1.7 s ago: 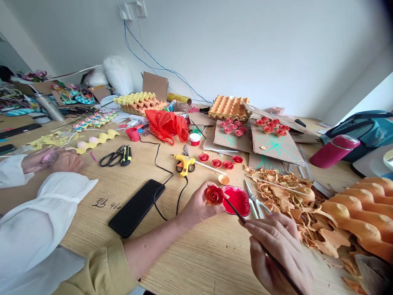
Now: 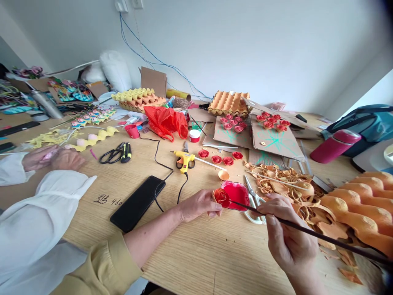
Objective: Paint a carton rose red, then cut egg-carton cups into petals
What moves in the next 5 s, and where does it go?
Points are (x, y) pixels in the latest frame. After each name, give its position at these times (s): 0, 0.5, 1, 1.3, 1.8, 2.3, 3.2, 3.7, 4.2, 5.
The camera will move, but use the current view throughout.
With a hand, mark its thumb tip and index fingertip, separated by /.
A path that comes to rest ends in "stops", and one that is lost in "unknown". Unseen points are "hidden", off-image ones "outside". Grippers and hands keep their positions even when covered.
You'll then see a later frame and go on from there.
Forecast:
red painted carton rose: (220, 197) (217, 191) (217, 191) (220, 196) (221, 198) (220, 196) (221, 200) (220, 201) (216, 188) (214, 189)
long dark paintbrush: (301, 229) (285, 209) (301, 224) (300, 237) (299, 238) (296, 243) (305, 233) (302, 229) (296, 221) (280, 228)
left hand: (225, 209)/(222, 210) (221, 201)/(217, 203) (220, 200)/(217, 205) (224, 206)/(222, 208) (224, 209)/(222, 209) (225, 209)/(222, 205) (217, 211)/(223, 211) (227, 219)/(226, 204) (226, 208)/(223, 185) (224, 201)/(219, 181)
right hand: (267, 217)/(258, 214) (255, 207)/(252, 210) (270, 213)/(263, 211) (261, 221)/(253, 221) (261, 223)/(252, 220) (258, 224)/(249, 220) (265, 222)/(257, 220) (278, 218)/(268, 213) (281, 213)/(269, 208) (257, 218)/(254, 215)

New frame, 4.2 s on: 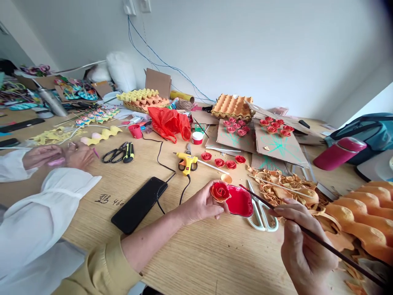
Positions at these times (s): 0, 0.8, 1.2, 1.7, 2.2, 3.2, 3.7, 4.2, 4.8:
long dark paintbrush: (304, 230) (287, 237) (269, 243) (269, 245) (266, 246) (280, 243) (284, 243) (283, 218) (297, 216)
left hand: (230, 213)/(227, 189) (227, 206)/(223, 185) (229, 209)/(227, 191) (227, 209)/(226, 192) (226, 207)/(225, 191) stops
right hand: (288, 221)/(276, 215) (262, 225)/(260, 221) (248, 225)/(242, 221) (247, 225)/(240, 221) (245, 225)/(239, 222) (253, 224)/(247, 221) (255, 223)/(249, 220) (252, 213)/(250, 215) (261, 213)/(259, 215)

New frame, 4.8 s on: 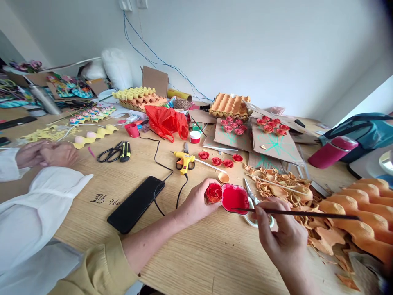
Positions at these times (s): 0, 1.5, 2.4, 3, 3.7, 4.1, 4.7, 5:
long dark paintbrush: (292, 213) (286, 236) (278, 239) (275, 239) (276, 237) (278, 217) (298, 229) (284, 235)
left hand: (223, 203)/(220, 188) (228, 206)/(222, 189) (222, 202)/(219, 186) (222, 201)/(219, 187) (222, 201)/(216, 185) (217, 197)/(216, 182) (220, 199)/(217, 183) (225, 200)/(219, 186)
right hand: (257, 211)/(255, 212) (254, 219)/(248, 216) (250, 222)/(243, 219) (250, 221)/(243, 218) (253, 219)/(247, 216) (249, 212)/(247, 214) (258, 212)/(254, 210) (253, 216)/(248, 211)

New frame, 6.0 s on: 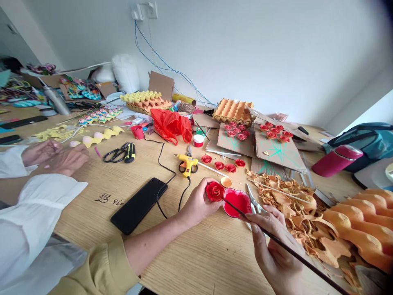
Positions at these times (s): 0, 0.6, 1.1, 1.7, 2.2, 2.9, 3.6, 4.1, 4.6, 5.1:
red painted carton rose: (215, 192) (214, 191) (211, 188) (221, 153) (227, 155) (229, 158) stops
long dark paintbrush: (279, 243) (280, 243) (300, 236) (354, 221) (353, 198) (343, 191) (324, 202) (301, 215) (290, 213) (327, 239)
left hand: (225, 204)/(218, 187) (225, 203)/(219, 187) (219, 198)/(216, 184) (221, 162)/(223, 153) (223, 163)/(228, 157) (221, 158)/(230, 152) (192, 175)/(195, 173) (207, 192)/(210, 196) (212, 201)/(215, 192) (236, 230)/(244, 187)
right hand: (253, 226)/(247, 220) (253, 227)/(247, 221) (266, 219)/(263, 212) (297, 212)/(295, 206) (309, 211)/(310, 204) (308, 209)/(306, 202) (298, 213)/(296, 206) (275, 218)/(264, 209) (280, 227)/(271, 219) (305, 250)/(294, 240)

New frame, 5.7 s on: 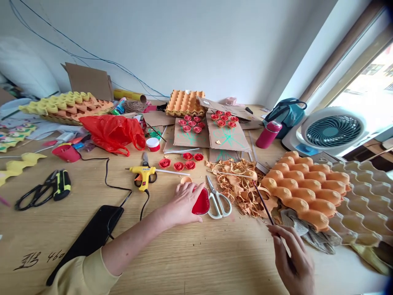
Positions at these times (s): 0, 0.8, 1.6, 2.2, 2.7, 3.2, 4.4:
long dark paintbrush: (273, 225) (273, 228) (272, 216) (275, 216) (266, 211) hidden hidden
scalloped dish of red paint: (199, 202) (200, 201) (199, 202) (200, 201) (200, 204) (167, 187) (130, 147)
left hand: (200, 221)/(207, 185) (200, 217)/(206, 186) (200, 218)/(205, 187) (200, 217)/(205, 186) (202, 222)/(207, 187) (170, 204)/(174, 166) (134, 158)/(131, 135)
right hand: (274, 239)/(268, 229) (274, 245)/(267, 230) (276, 228)/(267, 217) (277, 221)/(277, 215) unknown

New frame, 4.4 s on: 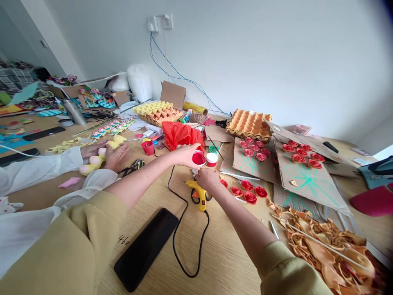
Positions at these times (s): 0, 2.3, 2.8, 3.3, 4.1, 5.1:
scalloped dish of red paint: (198, 157) (211, 162) stops
small red paint jar with white top: (211, 160) (217, 140) (199, 148) (200, 150) (211, 158) (211, 158)
left hand: (200, 169)/(201, 146) (203, 156)/(205, 154) (199, 153)/(198, 149) (199, 154)/(197, 150) unknown
right hand: (196, 176)/(200, 171) (214, 142)/(216, 137) (198, 149)/(200, 144) (197, 146)/(199, 142) outside outside

